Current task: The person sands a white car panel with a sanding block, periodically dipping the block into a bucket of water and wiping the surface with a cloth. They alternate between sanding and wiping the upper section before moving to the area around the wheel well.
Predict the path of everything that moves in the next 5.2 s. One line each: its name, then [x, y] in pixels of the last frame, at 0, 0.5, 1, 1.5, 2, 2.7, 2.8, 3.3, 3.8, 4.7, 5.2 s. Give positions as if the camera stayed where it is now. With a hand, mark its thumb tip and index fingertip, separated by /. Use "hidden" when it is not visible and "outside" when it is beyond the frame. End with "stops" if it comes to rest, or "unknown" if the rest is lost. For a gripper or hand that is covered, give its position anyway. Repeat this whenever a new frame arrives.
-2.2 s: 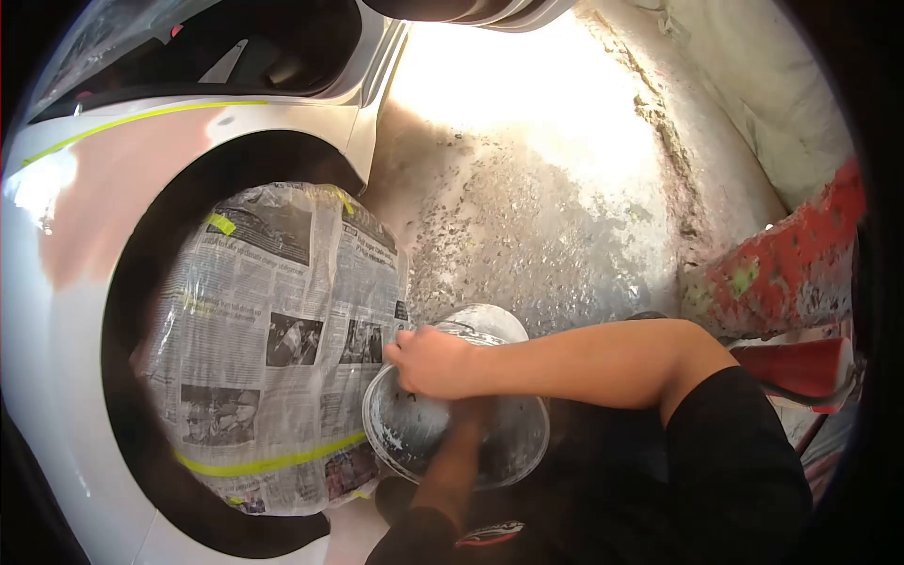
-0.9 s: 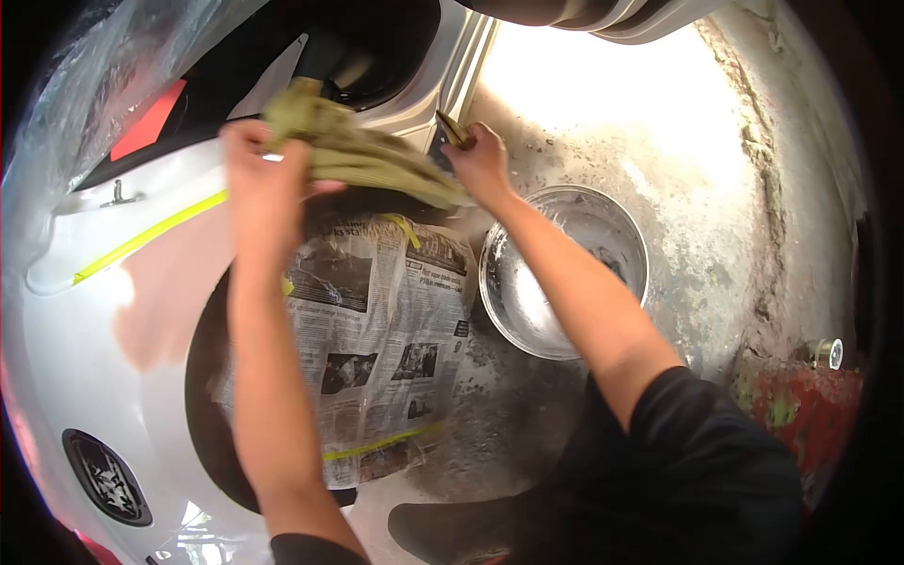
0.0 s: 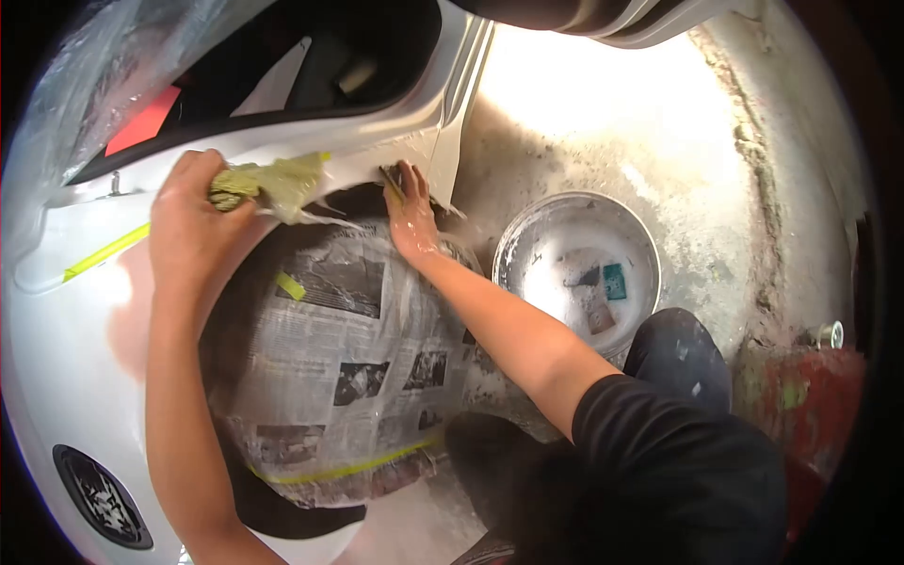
yellow-green cloth: [271, 185] [273, 188] [290, 180] stops
dark and yellow sanding block: [400, 184] [370, 188] [404, 159] [436, 173] [404, 191] [411, 173] [422, 141] [416, 161] [422, 140] [415, 185] [413, 165]
left hand: [238, 195]/[220, 185] [246, 196]/[227, 179] [245, 186]/[238, 165] [247, 192]/[239, 171] [268, 184]/[241, 165] [261, 189]/[245, 165] [260, 192]/[246, 169] [252, 189]/[240, 166] [258, 189]/[246, 168] stops
right hand: [384, 190]/[382, 168] [365, 199]/[377, 163] [390, 174]/[423, 149] [420, 178]/[425, 163] [400, 203]/[420, 165] [396, 173]/[429, 153] [406, 145]/[435, 133] [398, 167]/[429, 150] [408, 144]/[435, 131] [402, 218]/[424, 161] [413, 199]/[430, 153]

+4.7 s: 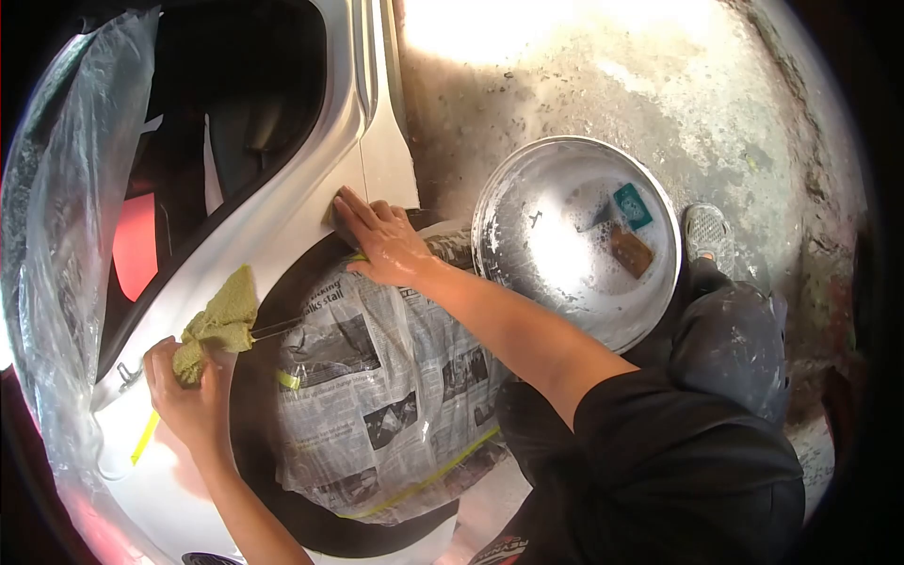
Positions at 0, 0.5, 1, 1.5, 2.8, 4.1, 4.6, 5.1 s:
dark and yellow sanding block: [349, 227] [335, 210] [337, 221] [338, 215] [353, 181] [350, 169] [354, 238] [352, 229]
right hand: [356, 264]/[343, 200] [354, 242]/[345, 187] [364, 254]/[342, 198] [345, 250]/[343, 190] [334, 212]/[359, 163] [340, 202]/[357, 158] [338, 266]/[360, 217] [349, 260]/[362, 211]

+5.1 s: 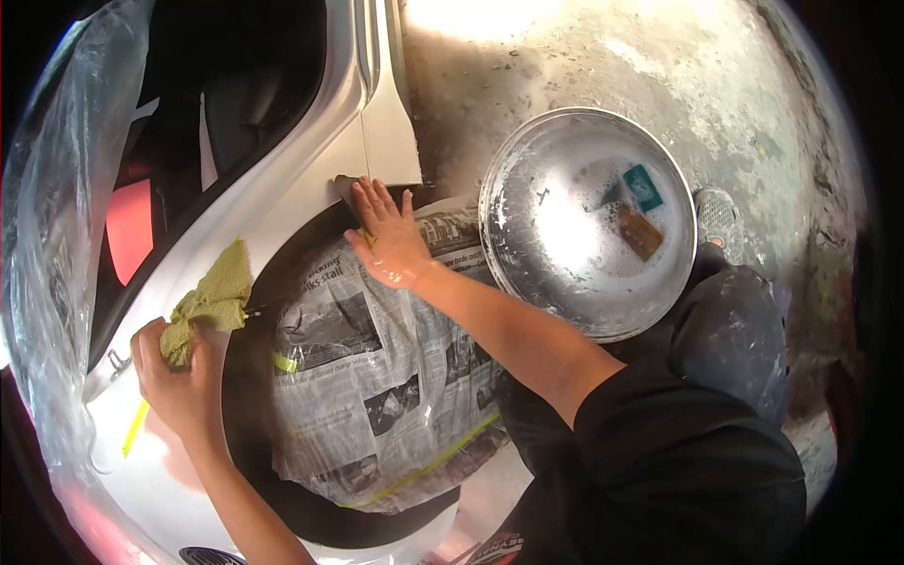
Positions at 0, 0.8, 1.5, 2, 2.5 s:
dark and yellow sanding block: [353, 202] [332, 166] [334, 166] [340, 147] [324, 169]
right hand: [349, 234]/[363, 184] [316, 206]/[332, 152] [323, 194]/[342, 152] [323, 173]/[347, 134] [321, 205]/[332, 157]

